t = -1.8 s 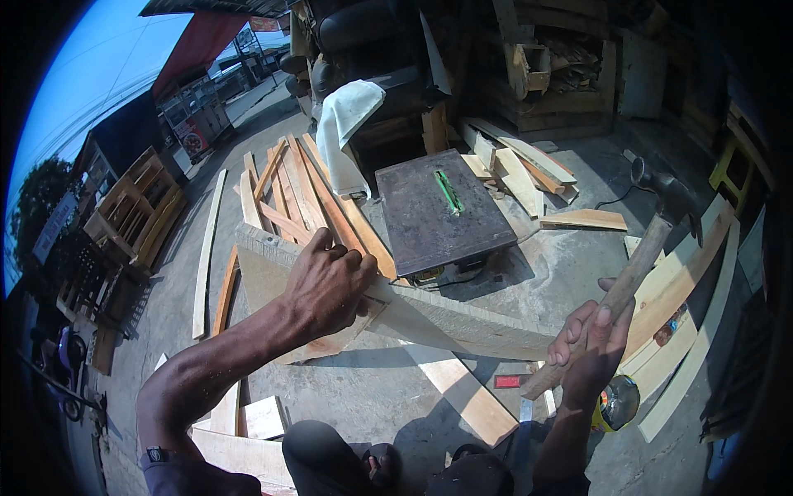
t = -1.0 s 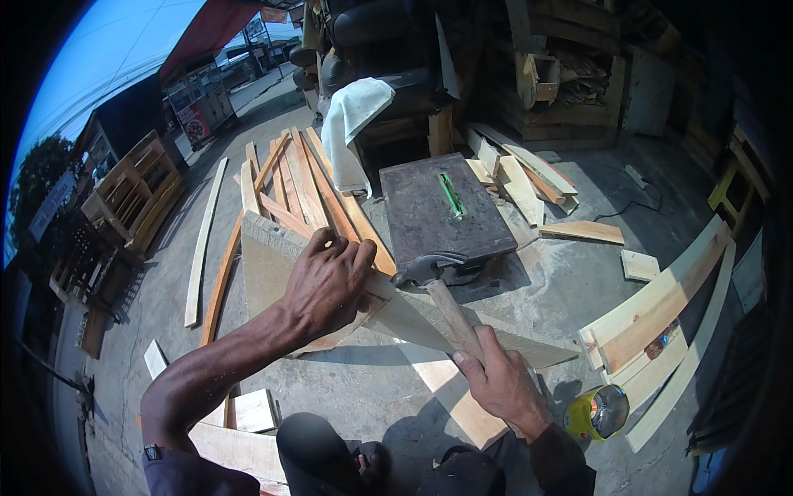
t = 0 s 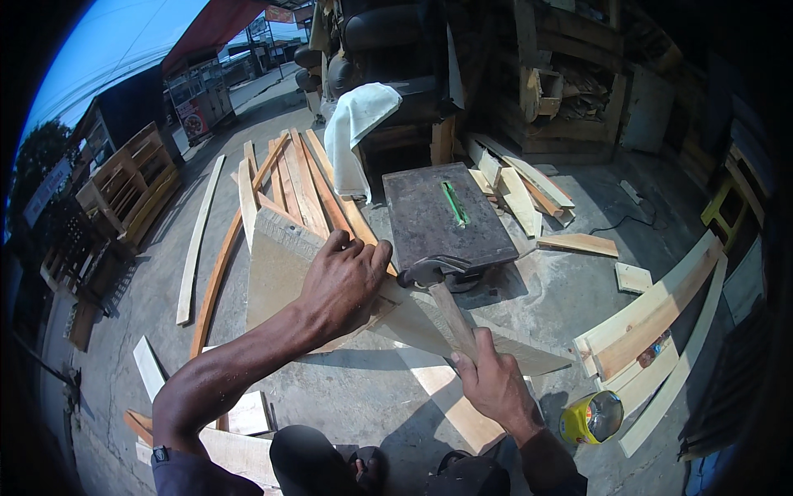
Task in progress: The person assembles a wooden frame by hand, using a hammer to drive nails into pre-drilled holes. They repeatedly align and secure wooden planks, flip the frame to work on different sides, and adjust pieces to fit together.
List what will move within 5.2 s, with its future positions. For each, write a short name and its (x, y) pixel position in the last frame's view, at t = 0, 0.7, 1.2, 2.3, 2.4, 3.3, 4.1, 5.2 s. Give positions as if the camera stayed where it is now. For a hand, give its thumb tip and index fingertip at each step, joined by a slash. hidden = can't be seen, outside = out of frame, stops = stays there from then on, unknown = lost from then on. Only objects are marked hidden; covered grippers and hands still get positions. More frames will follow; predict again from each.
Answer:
claw hammer with wooden handle: (456, 320) (436, 432) (373, 351) (385, 375) (390, 315) (430, 433) (444, 452) (444, 452)
L-shaped wooden frame: (387, 314) (351, 320) (338, 313) (355, 313) (355, 289) (388, 291) (470, 304) (409, 313)
left hand: (362, 303)/(374, 258) (280, 296)/(287, 266) (276, 288)/(286, 261) (282, 273)/(293, 238) (283, 275)/(294, 241) (329, 276)/(328, 244) (425, 286)/(433, 261) (366, 293)/(367, 269)
right hand: (479, 344)/(492, 334) (435, 453)/(447, 444) (409, 374)/(394, 359) (424, 353)/(417, 336) (427, 348)/(420, 330) (436, 447)/(445, 438) (607, 402)/(607, 402) (519, 356)/(521, 352)

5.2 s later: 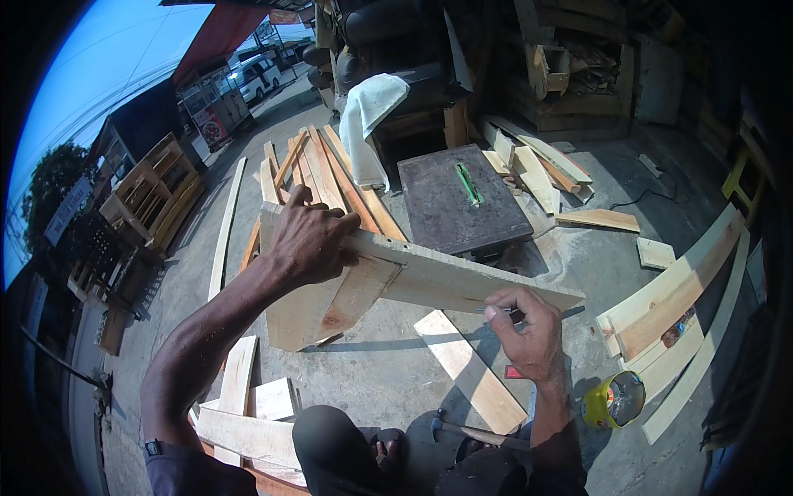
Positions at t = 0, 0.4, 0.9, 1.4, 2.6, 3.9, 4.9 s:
claw hammer with wooden handle: (473, 433) (473, 433) (473, 433) (473, 433) (469, 352) (543, 240) (428, 247)
L-shaped wooden frame: (390, 275) (367, 258) (364, 265) (348, 248) (402, 249) (408, 245) (395, 244)
metal nail: (478, 301) (366, 226) (360, 236) (354, 229) (392, 215) (392, 215) hidden
left hand: (350, 258)/(349, 236) (336, 252)/(337, 230) (335, 262)/(336, 235) (326, 243)/(327, 221) (361, 240)/(361, 215) (369, 239)/(369, 213) (361, 237)/(358, 211)
right hand: (493, 314)/(497, 311) (368, 218)/(375, 221) (366, 231)/(368, 229) (354, 219)/(357, 220) (476, 375)/(476, 368) (510, 250)/(500, 244) (436, 281)/(443, 262)

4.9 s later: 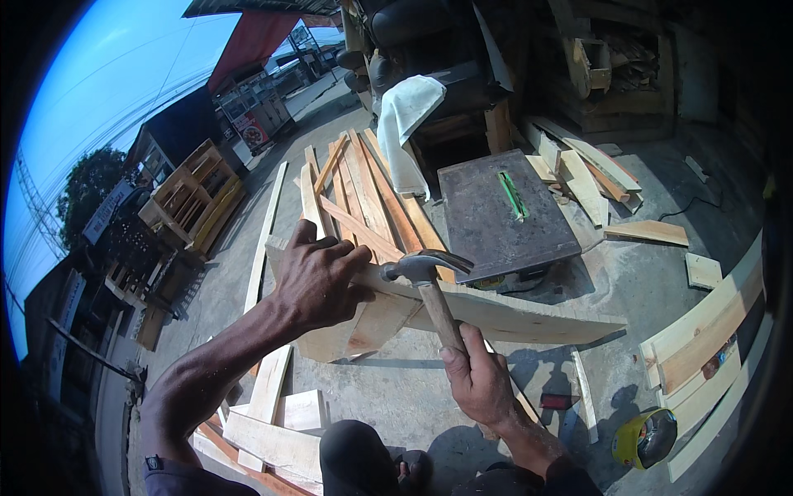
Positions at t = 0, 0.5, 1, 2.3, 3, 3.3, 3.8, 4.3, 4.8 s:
claw hammer with wooden handle: (442, 320) (414, 316) (408, 325) (272, 348) (423, 452) (454, 466) (486, 477) (486, 477) hidden
L-shaped wooden frame: (406, 305) (376, 308) (365, 322) (261, 351) (309, 423) (338, 440) (340, 451) (291, 397) (373, 392)
left hand: (365, 296)/(362, 264) (343, 298)/(334, 271) (331, 308)/(323, 274) (228, 329)/(210, 301) (214, 401)/(242, 406) (229, 417)/(239, 404) (257, 412)/(274, 412) (186, 388)/(200, 360) (229, 360)/(244, 339)
right hand: (451, 358)/(463, 332) (421, 350)/(438, 325) (410, 369)/(425, 344) (253, 379)/(281, 364) (484, 483)/(500, 479) (514, 436)/(516, 430) (495, 418)/(500, 403) (512, 380)/(503, 354) (542, 366)/(530, 353)

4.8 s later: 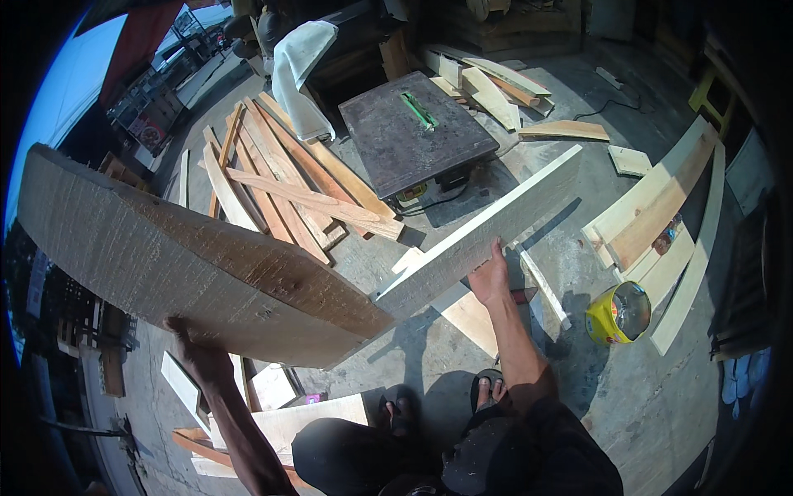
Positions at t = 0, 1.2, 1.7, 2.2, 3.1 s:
L-shaped wooden frame: (328, 304) (183, 376) (198, 370) (219, 350) (220, 325)
short pale wooden plank: (465, 314) (369, 346) (425, 357) stops
left hand: (164, 324)/(175, 298) (149, 391)/(157, 370) (156, 388)/(165, 364) (219, 394)/(221, 397) (196, 415)/(191, 412)
right hand: (499, 235)/(480, 230) (390, 381)/(388, 346) (346, 356)/(332, 331) (323, 367)/(319, 352) (299, 376)/(304, 359)

